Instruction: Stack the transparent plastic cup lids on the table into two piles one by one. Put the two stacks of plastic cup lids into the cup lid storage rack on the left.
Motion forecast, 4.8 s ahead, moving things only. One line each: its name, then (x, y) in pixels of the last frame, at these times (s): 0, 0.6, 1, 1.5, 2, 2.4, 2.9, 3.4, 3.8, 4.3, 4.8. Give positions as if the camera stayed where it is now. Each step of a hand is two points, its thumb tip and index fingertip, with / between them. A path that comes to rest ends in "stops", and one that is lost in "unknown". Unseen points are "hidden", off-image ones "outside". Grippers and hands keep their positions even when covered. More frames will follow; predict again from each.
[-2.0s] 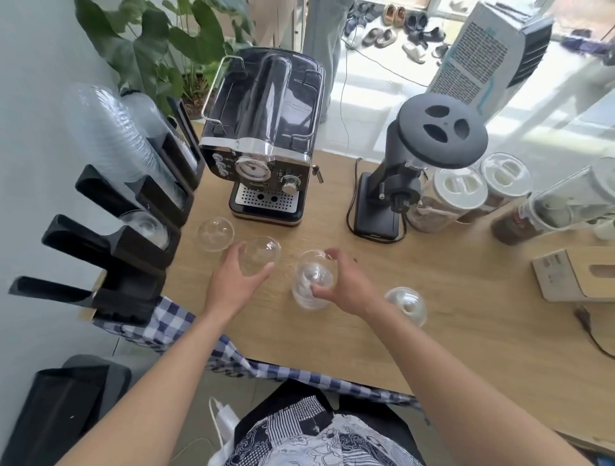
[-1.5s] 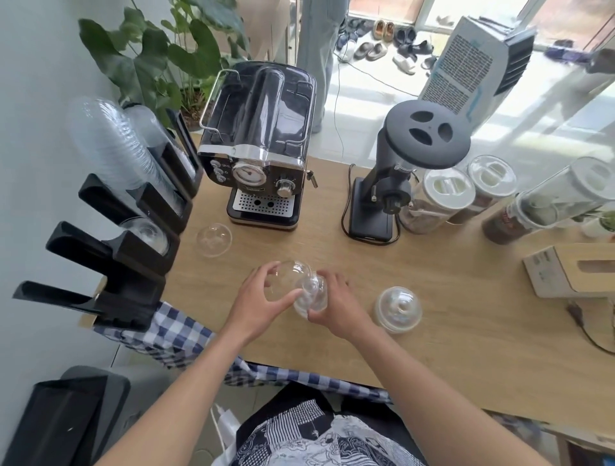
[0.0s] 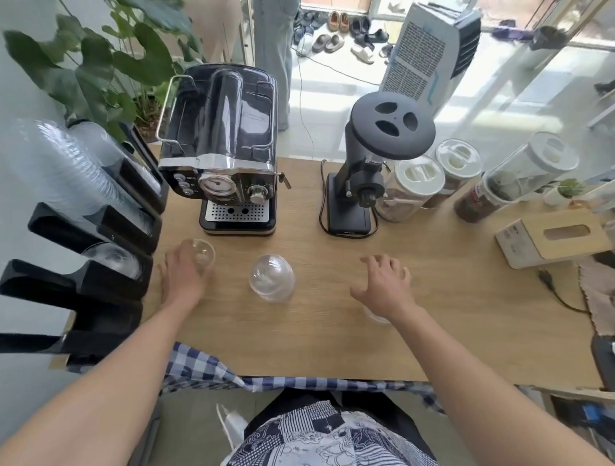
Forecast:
clear plastic dome lid: (197, 256) (245, 259) (272, 279) hidden hidden hidden hidden hidden hidden hidden hidden
stack of clear plastic lids: (272, 278) (272, 278) (275, 282) (265, 297) (236, 323) (227, 307) (215, 308) (208, 316) (210, 312) (209, 313) (196, 290)
stack of clear plastic lids: (381, 307) (371, 294) (351, 294) (311, 297) (273, 287) (258, 275) stops
left hand: (212, 269)/(191, 244) (258, 267)/(232, 245) (283, 291)/(264, 258) (275, 308)/(258, 275) (246, 331)/(222, 305) (233, 316)/(213, 286) (213, 323)/(196, 283) (203, 334)/(192, 294) (196, 322)/(188, 293) (179, 305)/(185, 292) (160, 277)/(178, 271)
right hand: (349, 286)/(363, 257) (358, 312)/(388, 274) (342, 314)/(364, 275) (309, 321)/(319, 275) (278, 309)/(287, 263) (259, 307)/(270, 309) (207, 290)/(228, 304) (201, 309)/(216, 314) (201, 306)/(227, 306) (204, 303)/(229, 306) (190, 280)/(222, 283)

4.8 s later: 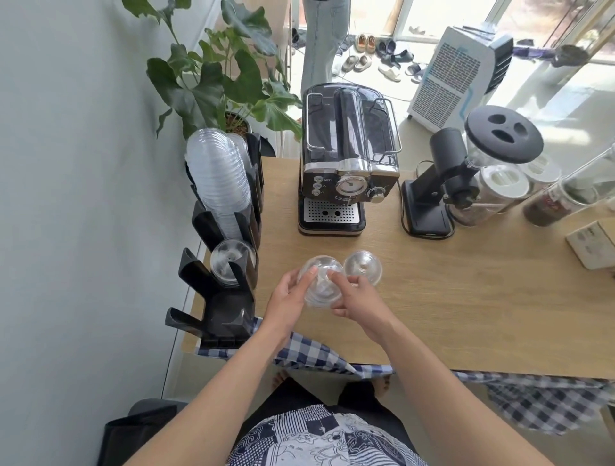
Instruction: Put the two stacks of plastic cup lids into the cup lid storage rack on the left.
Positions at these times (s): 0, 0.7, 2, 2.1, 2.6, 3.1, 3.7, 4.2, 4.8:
stack of clear plastic lids: (322, 281) (258, 233) (220, 300) (221, 301) (224, 309) stops
left hand: (316, 264)/(306, 263) (228, 222)/(234, 193) (210, 294)/(197, 289) (206, 294)/(201, 291) (151, 291)/(212, 298) (163, 297)/(212, 307) (204, 311)/(204, 310) (159, 288)/(172, 285) (324, 218)/(331, 218)
right hand: (329, 269)/(341, 275) (273, 221)/(282, 227) (222, 286)/(242, 291) (225, 288)/(245, 296) (233, 298)/(243, 305) (242, 297)/(246, 316) (244, 294)/(249, 296) (261, 294)/(257, 300) (363, 233)/(355, 234)

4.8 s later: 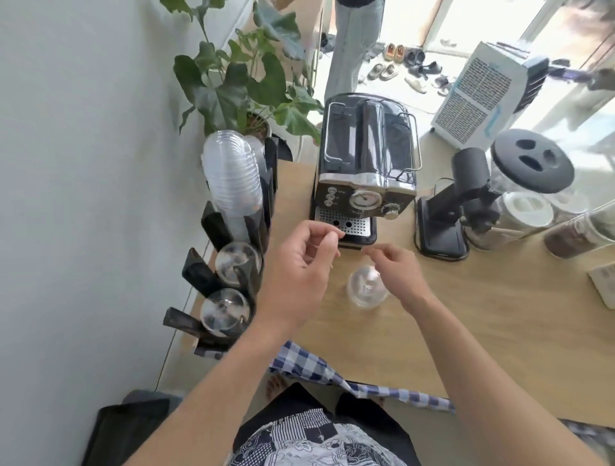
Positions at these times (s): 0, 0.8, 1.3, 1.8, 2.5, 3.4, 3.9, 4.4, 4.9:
stack of clear plastic lids: (367, 286) (369, 285) (360, 288) (349, 308) (315, 259) (193, 283) (212, 305) (218, 309) (219, 307)
left hand: (331, 234)/(339, 235) (370, 268)/(352, 282) (362, 272)/(352, 285) (348, 292)/(344, 304) (316, 237)/(303, 238) (163, 271)/(175, 278) (190, 289)/(195, 300) (198, 291)/(209, 315) (194, 291)/(216, 306)
right hand: (372, 249)/(363, 249) (374, 267)/(377, 278) (368, 268)/(370, 283) (355, 285)/(358, 308) (329, 240)/(321, 254) (187, 264)/(201, 281) (209, 287)/(236, 294) (220, 298)/(240, 304) (221, 290)/(246, 304)

